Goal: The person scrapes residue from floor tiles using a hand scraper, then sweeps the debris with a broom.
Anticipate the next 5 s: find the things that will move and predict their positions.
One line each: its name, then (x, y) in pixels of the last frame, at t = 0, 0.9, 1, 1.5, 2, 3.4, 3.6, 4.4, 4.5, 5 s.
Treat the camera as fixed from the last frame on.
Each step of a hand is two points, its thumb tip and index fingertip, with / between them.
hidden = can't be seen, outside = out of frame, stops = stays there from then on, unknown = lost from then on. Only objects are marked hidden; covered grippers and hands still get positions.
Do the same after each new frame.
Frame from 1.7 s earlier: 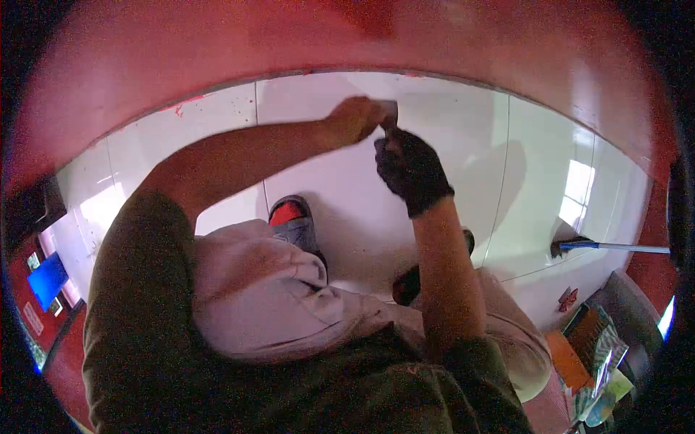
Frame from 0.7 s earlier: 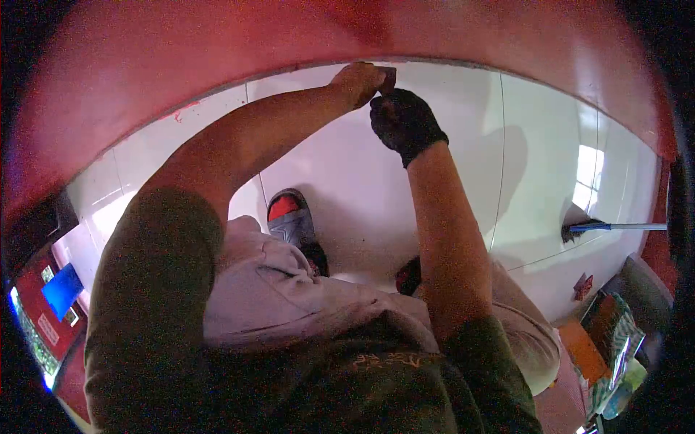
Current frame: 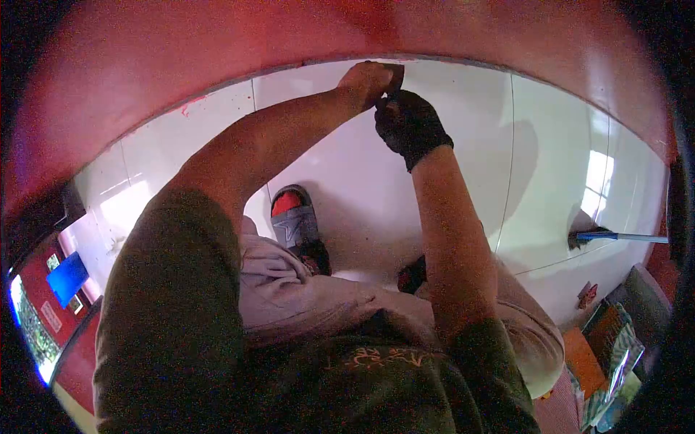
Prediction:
metal hand scraper with wooden handle: (393, 88) (391, 85) (392, 93) (398, 81) (414, 96) (422, 86) (418, 92) (420, 86) (420, 90) (425, 81)
left hand: (393, 80)/(386, 84) (385, 79)/(390, 74) (380, 81)/(386, 77) (383, 76)/(390, 72) (399, 94)/(403, 89) (407, 85)/(413, 83) (407, 83)/(410, 79) (410, 82)/(410, 80) (410, 81)/(408, 80) (414, 79)/(419, 76)
right hand: (386, 111)/(389, 109) (382, 103)/(389, 102) (384, 111)/(389, 112) (393, 98)/(393, 99) (406, 124)/(405, 116) (420, 108)/(421, 109) (416, 104)/(414, 109) (416, 106)/(420, 110) (415, 107)/(419, 112) (422, 103)/(427, 102)

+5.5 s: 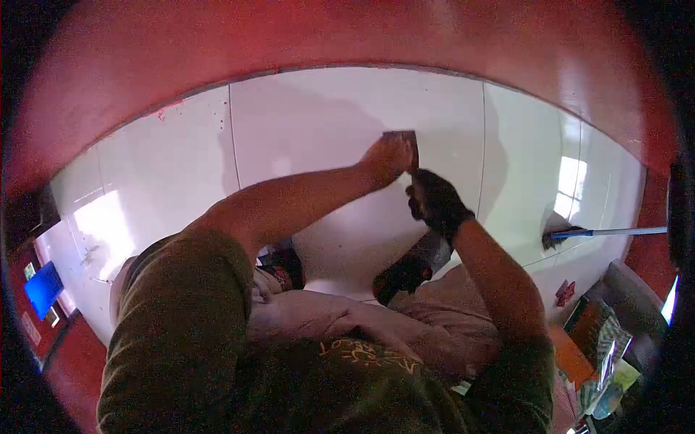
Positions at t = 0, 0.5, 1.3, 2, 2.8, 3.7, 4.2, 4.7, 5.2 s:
metal hand scraper with wooden handle: (412, 164) (411, 119) (408, 105) (422, 135) (436, 102) (424, 101) (424, 97) (436, 89) (432, 94)
left hand: (397, 158)/(403, 142) (401, 115)/(403, 112) (403, 104)/(401, 104) (393, 146)/(374, 100) (397, 175)/(359, 111) stops
right hand: (417, 173)/(407, 175) (414, 118)/(407, 132) (400, 119)/(402, 126) (417, 125)/(415, 139) (430, 93)/(425, 101) (416, 86)/(411, 97) (416, 81)/(411, 92) (434, 74)/(425, 84) (425, 76)/(418, 89)

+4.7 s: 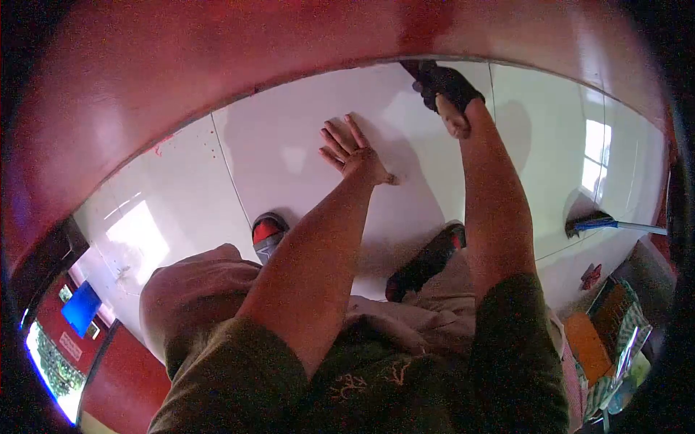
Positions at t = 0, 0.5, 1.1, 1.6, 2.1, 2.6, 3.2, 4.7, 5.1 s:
metal hand scraper with wooden handle: (429, 82) (424, 89) (384, 100) (378, 91) (378, 94) (383, 90) (387, 94) (451, 88) (451, 91)
right hand: (424, 66)/(415, 78) (413, 69)/(409, 85) (369, 78)/(365, 90) (363, 74)/(363, 90) (365, 70)/(364, 93) (371, 66)/(366, 86) (371, 68)/(370, 90) (443, 72)/(434, 78) (445, 76)/(441, 87)

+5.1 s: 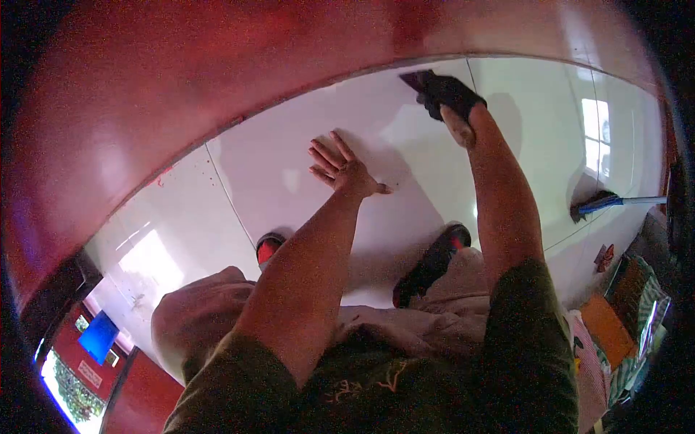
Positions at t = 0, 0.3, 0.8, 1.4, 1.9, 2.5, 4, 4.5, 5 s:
metal hand scraper with wooden handle: (431, 93) (434, 91) (435, 94) (447, 104) (438, 87) (432, 87) (465, 121) (464, 111) (471, 112)
right hand: (422, 79)/(421, 90) (424, 78)/(418, 83) (424, 76)/(421, 88) (437, 87)/(433, 95) (429, 77)/(429, 88) (422, 74)/(419, 88) (458, 109)/(455, 122) (454, 109)/(454, 116) (459, 98)/(460, 111)

